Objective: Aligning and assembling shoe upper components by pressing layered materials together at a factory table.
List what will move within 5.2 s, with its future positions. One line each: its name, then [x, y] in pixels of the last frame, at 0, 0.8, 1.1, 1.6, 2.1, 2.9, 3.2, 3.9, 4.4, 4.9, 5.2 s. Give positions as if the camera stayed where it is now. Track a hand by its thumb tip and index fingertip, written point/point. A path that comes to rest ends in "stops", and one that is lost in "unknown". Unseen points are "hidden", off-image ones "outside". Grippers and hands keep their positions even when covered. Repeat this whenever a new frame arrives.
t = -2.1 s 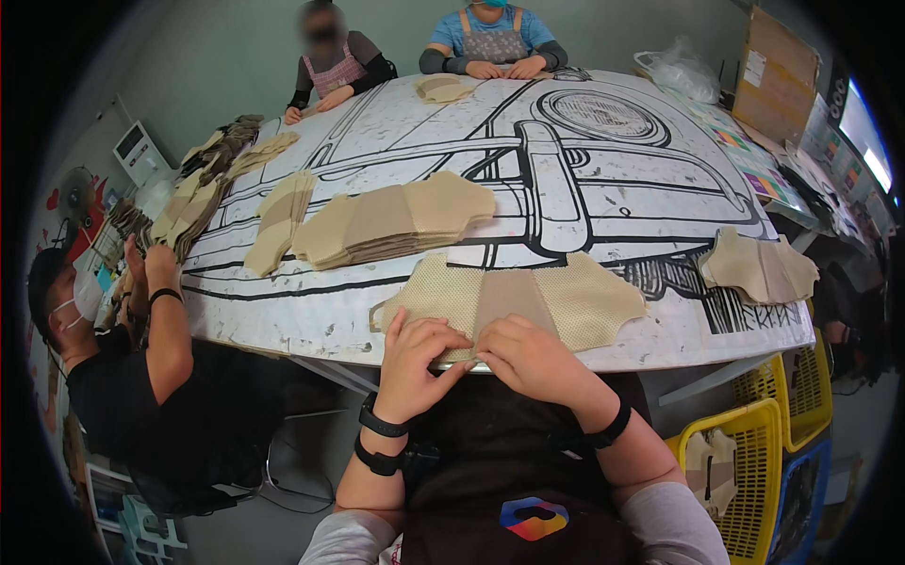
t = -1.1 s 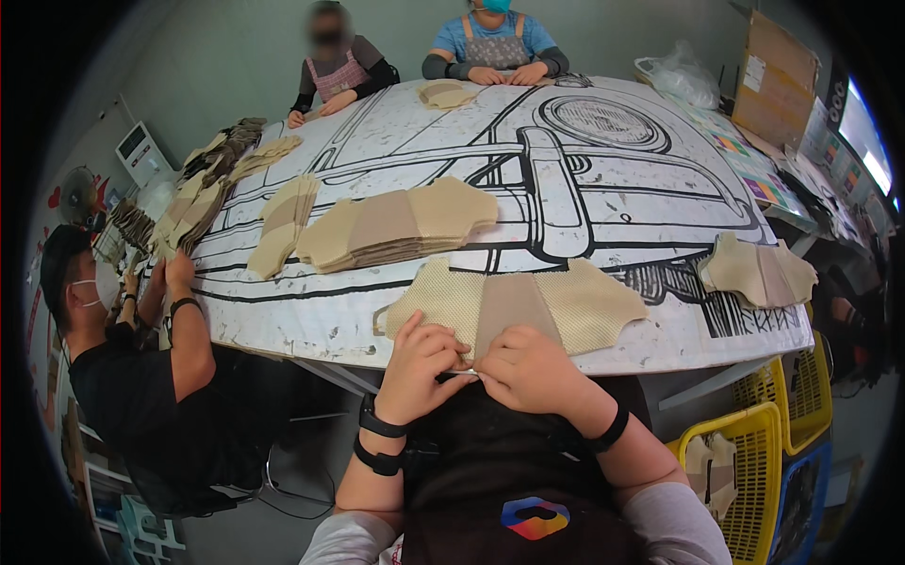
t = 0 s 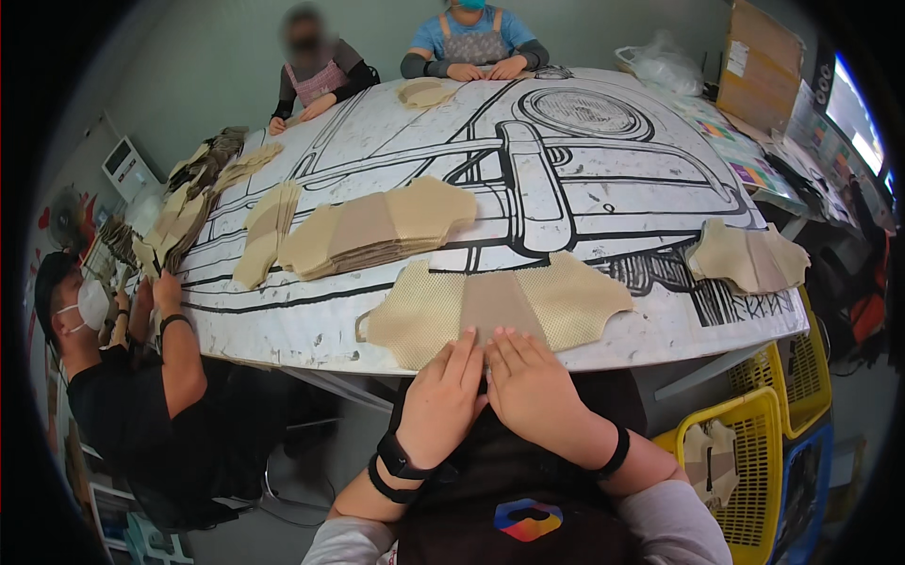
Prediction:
beige mesh shoe upper with brown center panel: [495, 309] [492, 311] [495, 312] [492, 311] [493, 313] [502, 344] [466, 349] [474, 379] [468, 417] [475, 465] [474, 470]
left hand: [481, 392]/[481, 347] [488, 401]/[488, 350] [489, 403]/[486, 350] [494, 356]/[487, 313] [459, 392]/[445, 345] [469, 395]/[481, 392] [425, 398]/[429, 378] [411, 409]/[405, 368] [407, 420]/[411, 377] [445, 464]/[439, 440] [428, 455]/[442, 447]
right hand: [494, 376]/[498, 344] [466, 352]/[493, 303] [460, 336]/[487, 285] [505, 327]/[507, 287] [541, 363]/[548, 319] [510, 397]/[502, 371] [505, 432]/[497, 400] [517, 415]/[518, 368] [496, 441]/[504, 362] [486, 486]/[494, 440] [494, 486]/[490, 458]

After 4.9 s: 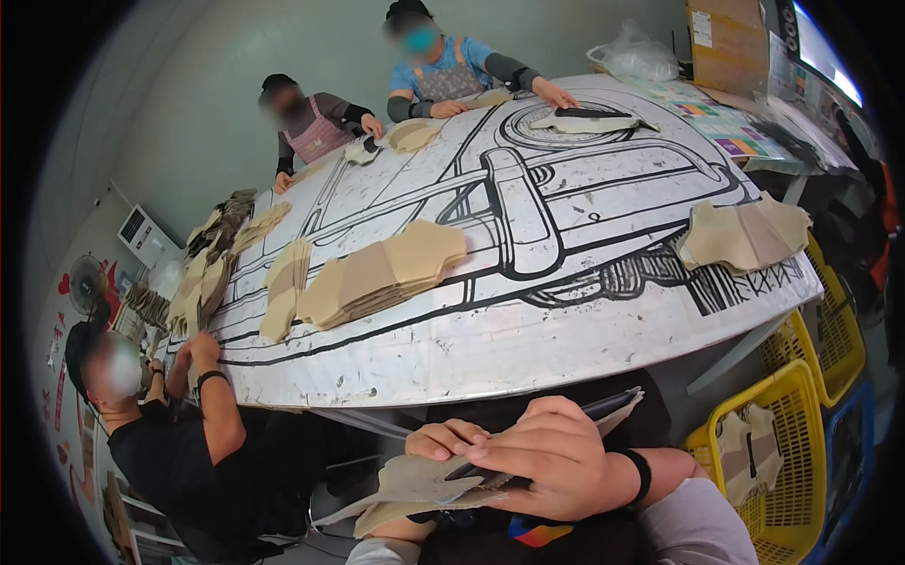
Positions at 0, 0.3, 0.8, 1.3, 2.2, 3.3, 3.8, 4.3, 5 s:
beige mesh shoe upper with brown center panel: [474, 477] [474, 482] [465, 486] [474, 492] [473, 489] [451, 345] [527, 336] [554, 376] [576, 392]
left hand: [452, 480]/[445, 458] [436, 472]/[447, 464] [429, 467]/[443, 465] [453, 487]/[460, 464] [454, 493]/[468, 470] [328, 410]/[352, 372] [397, 455]/[417, 397] [504, 450]/[461, 349] [546, 437]/[525, 379]
right hand: [481, 496]/[476, 452] [491, 496]/[475, 468] [510, 490]/[477, 447] [508, 490]/[479, 458] [511, 487]/[487, 476] [492, 458]/[467, 418] [570, 345]/[543, 315] [580, 405]/[581, 357] [611, 409]/[624, 334]

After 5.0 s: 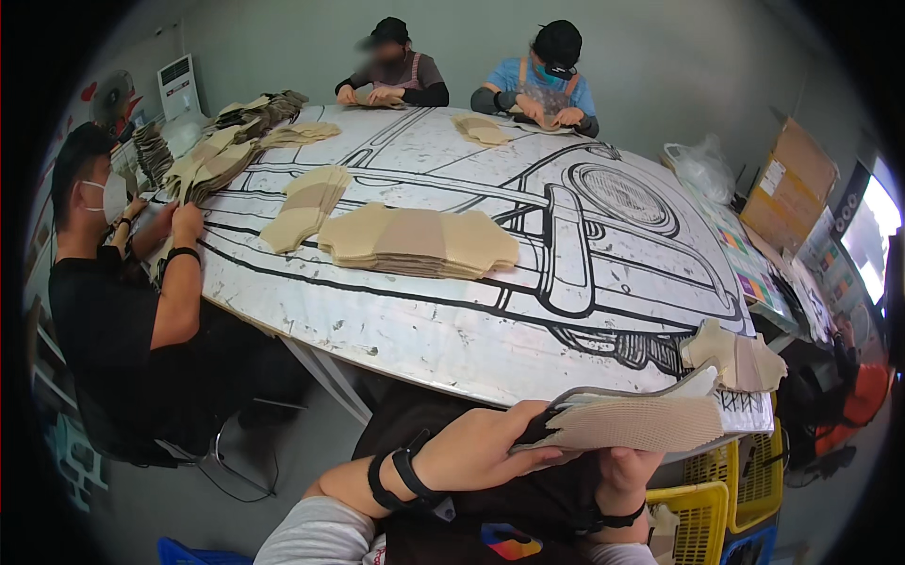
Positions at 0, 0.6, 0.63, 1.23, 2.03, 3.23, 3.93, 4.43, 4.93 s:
beige mesh shoe upper with brown center panel: [587, 428] [548, 412] [548, 412] [505, 404] [556, 438] [561, 436] [563, 440] [552, 453] [541, 459]
left hand: [553, 458]/[550, 401] [512, 438]/[506, 398] [514, 436]/[506, 399] [486, 409]/[486, 390] [523, 443]/[531, 389] [547, 457]/[548, 424] [547, 465]/[556, 428] [513, 470]/[542, 440] [514, 465]/[524, 436]
right hand: [609, 453]/[635, 396] [572, 425]/[594, 410] [573, 424]/[594, 403] [507, 461]/[500, 443] [574, 455]/[572, 449] [581, 445]/[583, 435] [557, 453]/[596, 445] [582, 458]/[637, 381] [558, 466]/[569, 462]

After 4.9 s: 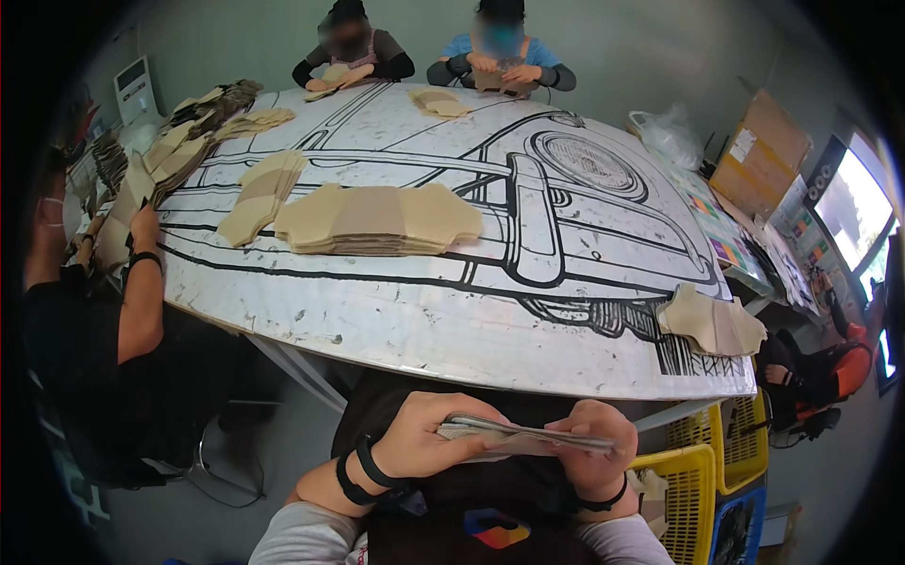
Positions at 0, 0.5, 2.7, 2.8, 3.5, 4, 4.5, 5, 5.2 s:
beige mesh shoe upper with brown center panel: [520, 438] [513, 422] [563, 377] [563, 377] [542, 383] [531, 368] [527, 372] [760, 296] [713, 322]
left hand: [493, 446]/[500, 415] [488, 430]/[476, 413] [432, 434]/[464, 362] [443, 443]/[465, 362] [441, 389]/[446, 366] [428, 372]/[422, 326] [419, 415]/[479, 404] [310, 441]/[311, 371] [341, 434]/[337, 379]
right hand: [539, 443]/[551, 438] [543, 430]/[582, 413] [683, 358]/[678, 329] [686, 359]/[681, 331] [669, 363]/[682, 329] [597, 361]/[618, 329] [517, 420]/[509, 384] [760, 329]/[768, 304] [728, 352]/[729, 326]

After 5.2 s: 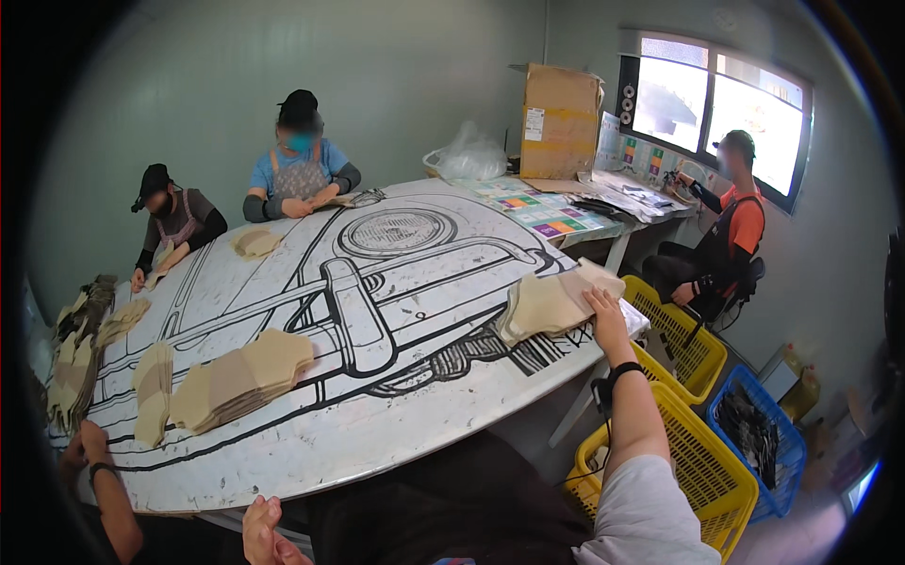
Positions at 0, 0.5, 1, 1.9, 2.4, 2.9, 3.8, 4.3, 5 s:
left hand: [283, 553]/[256, 515] [301, 543]/[279, 515] [316, 539]/[298, 514] unknown
right hand: [603, 308]/[589, 288] [597, 309]/[587, 289] [597, 312]/[588, 291] [608, 313]/[601, 282] [526, 341]/[512, 319] [332, 517]/[289, 512] [322, 500]/[323, 498] [327, 486]/[318, 492] [314, 490]/[307, 494]

